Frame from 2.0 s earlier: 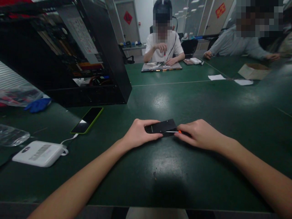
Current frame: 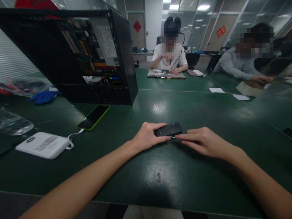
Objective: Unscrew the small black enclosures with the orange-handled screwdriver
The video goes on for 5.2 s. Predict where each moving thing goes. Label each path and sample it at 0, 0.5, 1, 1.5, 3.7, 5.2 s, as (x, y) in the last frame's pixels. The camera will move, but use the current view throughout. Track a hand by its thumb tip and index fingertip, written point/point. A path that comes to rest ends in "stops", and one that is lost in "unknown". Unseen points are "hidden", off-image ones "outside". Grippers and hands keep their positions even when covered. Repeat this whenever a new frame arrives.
orange-handled screwdriver: (176, 137) (177, 138) (192, 126) (185, 126) (184, 135) (184, 135)
black enclosure lid: (168, 128) (168, 130) (169, 127) (164, 124) (159, 131) (162, 129)
left hand: (170, 139)/(169, 126) (169, 138)/(168, 126) (167, 131)/(171, 128) (160, 121)/(163, 121) (168, 138)/(168, 131) (161, 132)/(158, 126)
right hand: (184, 143)/(175, 139) (180, 141)/(174, 137) (190, 129)/(187, 127) (186, 129)/(183, 127) (158, 162)/(153, 147) unknown

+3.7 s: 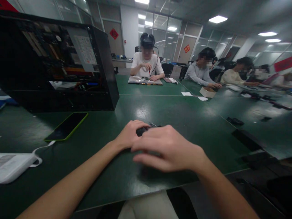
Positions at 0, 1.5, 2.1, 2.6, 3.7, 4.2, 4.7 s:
black enclosure lid: (142, 131) (146, 129) (145, 126) (196, 107) (220, 118) (219, 118) (223, 118)
left hand: (151, 135)/(151, 130) (145, 132)/(142, 128) (145, 129)/(146, 128) (146, 126)/(147, 124) (147, 130)/(150, 129) stops

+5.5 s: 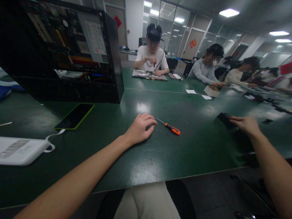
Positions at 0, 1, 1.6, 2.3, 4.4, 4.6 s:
orange-handled screwdriver: (169, 127) (169, 127) (168, 126) (167, 126) hidden (183, 121)
small black enclosure: hidden (250, 137) (155, 128) (157, 128) (159, 132) (158, 132)
left hand: (153, 126)/(157, 125) (154, 126)/(157, 126) (157, 131)/(160, 121) (158, 131)/(159, 124) (160, 134)/(164, 127) (160, 134)/(164, 127)
right hand: (231, 118)/(230, 118) (240, 135)/(248, 135) (158, 133)/(160, 130) (170, 130)/(172, 130) unknown

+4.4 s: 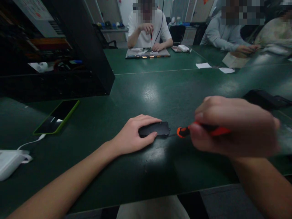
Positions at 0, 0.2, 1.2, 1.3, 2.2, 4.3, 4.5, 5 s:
orange-handled screwdriver: hidden (186, 119) (177, 109) (174, 105) (156, 106) (168, 120) (160, 116) (151, 118)

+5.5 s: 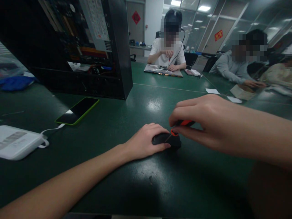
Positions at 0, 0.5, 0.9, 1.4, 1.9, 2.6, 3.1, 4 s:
orange-handled screwdriver: (175, 131) (173, 136) (173, 135) (178, 128) (176, 132) (172, 135) (177, 127) (179, 125)
small black enclosure: (167, 141) (161, 141) (165, 144) (169, 143) stops
left hand: (169, 147)/(171, 134) (169, 147)/(170, 135) (170, 156)/(171, 128) (155, 124)/(161, 116) (144, 133)/(142, 138) (168, 146)/(169, 136) (168, 145)/(170, 136) (165, 147)/(170, 138)
right hand: (177, 128)/(180, 135) (176, 141)/(167, 144) (179, 137)/(168, 140) (171, 132)/(163, 129) (178, 129)/(168, 132) (163, 126)/(161, 125) (167, 134)/(155, 126) (173, 132)/(161, 127)

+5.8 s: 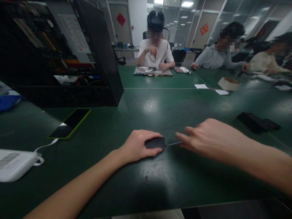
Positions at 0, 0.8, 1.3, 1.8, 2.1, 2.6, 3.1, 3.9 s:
orange-handled screwdriver: (178, 143) (168, 147) (174, 144) (180, 142) (172, 141) (169, 138) (172, 138) (172, 137)
small black enclosure: (155, 144) (154, 144) (154, 144) (153, 144) (153, 144) (147, 141) (150, 136) (152, 134)
left hand: (161, 151)/(162, 139) (162, 151)/(163, 138) (162, 150)/(163, 136) (162, 151)/(163, 138) (162, 151)/(163, 138) (154, 151)/(158, 137) (153, 141)/(154, 130) (154, 139)/(155, 129)
right hand: (185, 143)/(181, 139) (184, 159)/(168, 147) (178, 156)/(166, 145) (189, 148)/(179, 140) (179, 146)/(171, 139) (174, 142)/(167, 136) (178, 142)/(170, 137) (178, 141)/(175, 137)

